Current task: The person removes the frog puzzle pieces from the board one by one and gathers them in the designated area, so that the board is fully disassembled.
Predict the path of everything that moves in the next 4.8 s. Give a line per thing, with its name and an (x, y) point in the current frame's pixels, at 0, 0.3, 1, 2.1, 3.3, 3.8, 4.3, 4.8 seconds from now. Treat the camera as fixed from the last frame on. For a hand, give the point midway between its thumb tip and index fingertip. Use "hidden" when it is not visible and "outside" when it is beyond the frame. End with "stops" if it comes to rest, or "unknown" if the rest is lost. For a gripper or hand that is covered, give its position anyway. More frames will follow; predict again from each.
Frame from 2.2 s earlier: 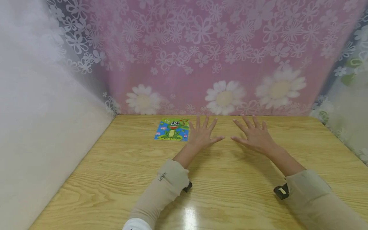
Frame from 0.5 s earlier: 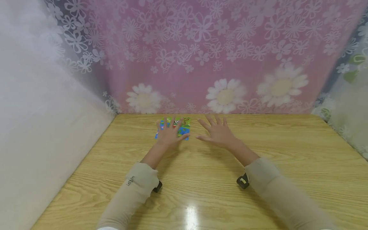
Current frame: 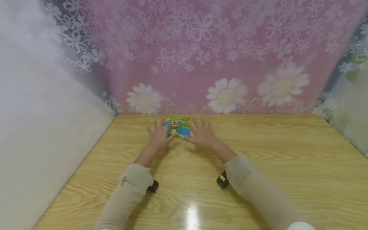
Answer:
frog puzzle board: (175, 128) (175, 128) (175, 128) (176, 134) (179, 141) (180, 143) (182, 147) (185, 150)
left hand: (179, 127) (174, 128) (171, 130) unknown

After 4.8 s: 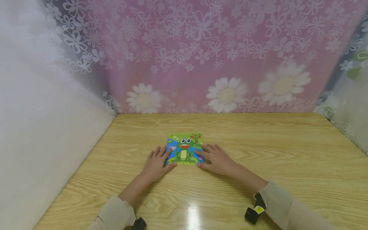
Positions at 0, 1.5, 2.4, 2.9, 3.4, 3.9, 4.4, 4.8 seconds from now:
frog puzzle board: (185, 149) (195, 158) stops
green and blue corner puzzle piece: (174, 140) (174, 140) (174, 140) (174, 140) (182, 146) (179, 147) stops
right hand: (200, 158) (212, 168) (196, 155) (190, 148) (190, 146) stops

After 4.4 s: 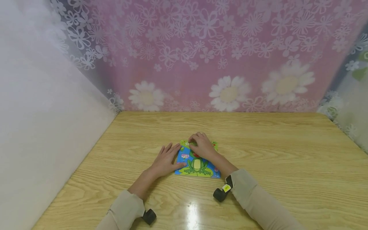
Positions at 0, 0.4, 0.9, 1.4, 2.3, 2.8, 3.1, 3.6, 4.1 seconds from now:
green and blue corner puzzle piece: (185, 146) (186, 146) (187, 145) (187, 145) (193, 143) (207, 143) (215, 143) (224, 144) (227, 146)
right hand: (193, 144) (194, 143) (192, 145) (191, 146) (196, 143) (211, 143) (220, 142) (229, 143) (232, 145)

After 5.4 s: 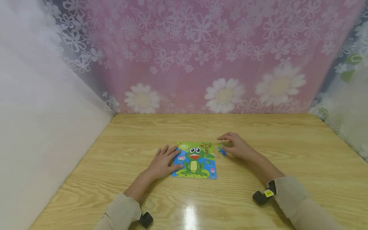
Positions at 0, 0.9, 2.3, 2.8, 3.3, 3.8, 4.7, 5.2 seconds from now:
right hand: (222, 143) (201, 147) stops

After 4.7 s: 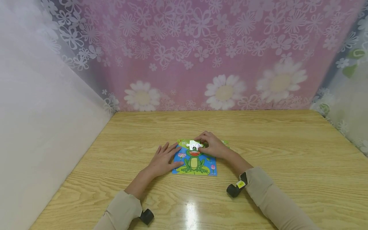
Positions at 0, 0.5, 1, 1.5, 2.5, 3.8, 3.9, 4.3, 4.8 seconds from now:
frog eyes puzzle piece: (194, 145) (195, 146) (195, 146) (195, 146) (194, 145) (203, 142) (207, 141) (223, 139) (235, 141)
right hand: (199, 144) (201, 144) (202, 144) (201, 145) (197, 146) (207, 142) (211, 142) (226, 140) (239, 141)

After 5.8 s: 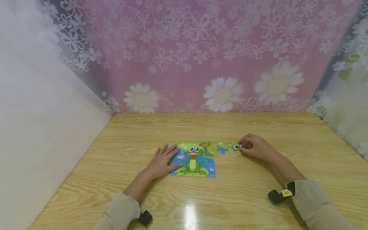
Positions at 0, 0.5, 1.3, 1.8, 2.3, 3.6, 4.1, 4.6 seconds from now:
right hand: (242, 147) (242, 147) (230, 144) (212, 147) (208, 146) stops

